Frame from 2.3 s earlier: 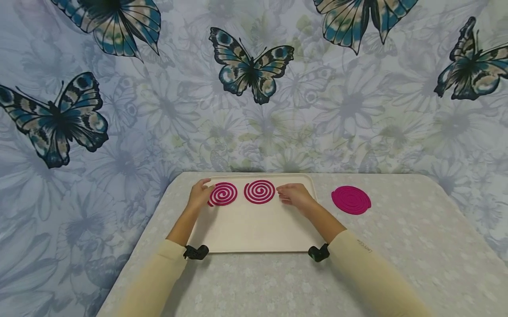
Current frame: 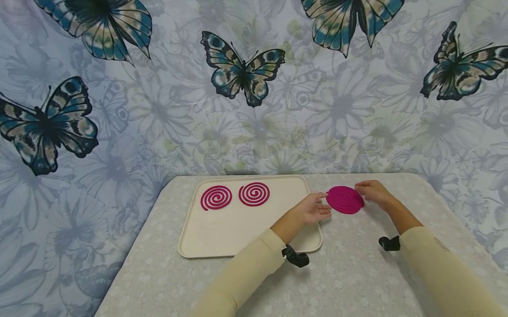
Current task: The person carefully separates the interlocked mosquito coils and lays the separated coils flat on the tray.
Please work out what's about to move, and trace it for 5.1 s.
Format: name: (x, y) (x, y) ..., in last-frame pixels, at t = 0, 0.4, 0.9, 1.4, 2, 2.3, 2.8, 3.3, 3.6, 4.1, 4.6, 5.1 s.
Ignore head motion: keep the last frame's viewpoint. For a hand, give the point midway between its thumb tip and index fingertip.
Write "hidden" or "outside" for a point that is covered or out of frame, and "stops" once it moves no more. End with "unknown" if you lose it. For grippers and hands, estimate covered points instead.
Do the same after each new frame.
pink spiral mosquito coil: (344, 200) (347, 199) (349, 198) (335, 194) (296, 207) (283, 214) (275, 214) (273, 216) (273, 216) (275, 216) (276, 215) (273, 218)
pink spiral mosquito coil: (345, 200) (347, 199) (350, 198) (337, 195) (297, 207) (284, 214) (277, 214) (274, 216) (274, 216) (276, 216) (277, 215) (274, 218)
left hand: (317, 199) (317, 200) (319, 198) (305, 197) (283, 206) (272, 208) (265, 209) (264, 210) (264, 211) (256, 205) (257, 206) (263, 209)
right hand: (349, 186) (349, 186) (350, 186) (338, 183) (302, 195) (289, 201) (280, 205) (276, 207) stops

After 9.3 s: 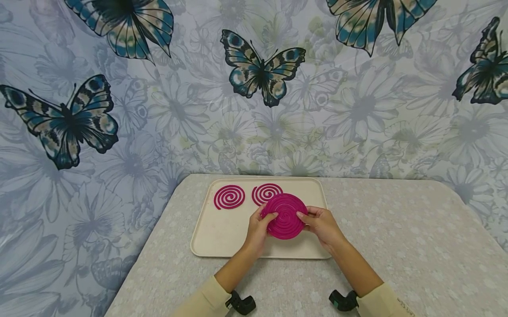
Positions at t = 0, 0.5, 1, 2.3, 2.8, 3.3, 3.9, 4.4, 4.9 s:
pink spiral mosquito coil: (286, 216) (287, 217) (289, 218) (289, 218) (291, 219) (294, 223) (295, 216) (300, 213) (303, 213)
left hand: (268, 208) (269, 208) (272, 209) (270, 209) (273, 210) (279, 213) (275, 212) (273, 211) (268, 210)
right hand: (290, 214) (290, 214) (288, 214) (288, 208) (288, 212) (285, 216) (291, 214) (298, 209) (302, 207)

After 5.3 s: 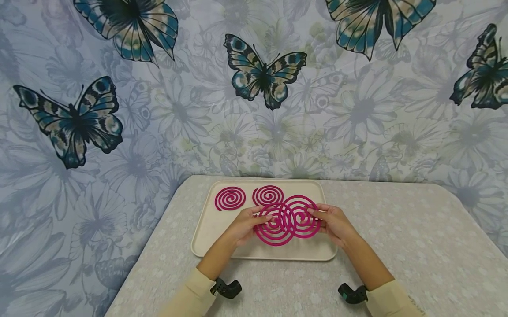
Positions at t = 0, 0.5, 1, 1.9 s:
pink spiral mosquito coil: (274, 224) (268, 223) (257, 224) hidden
left hand: (264, 211) (257, 211) (247, 213) unknown

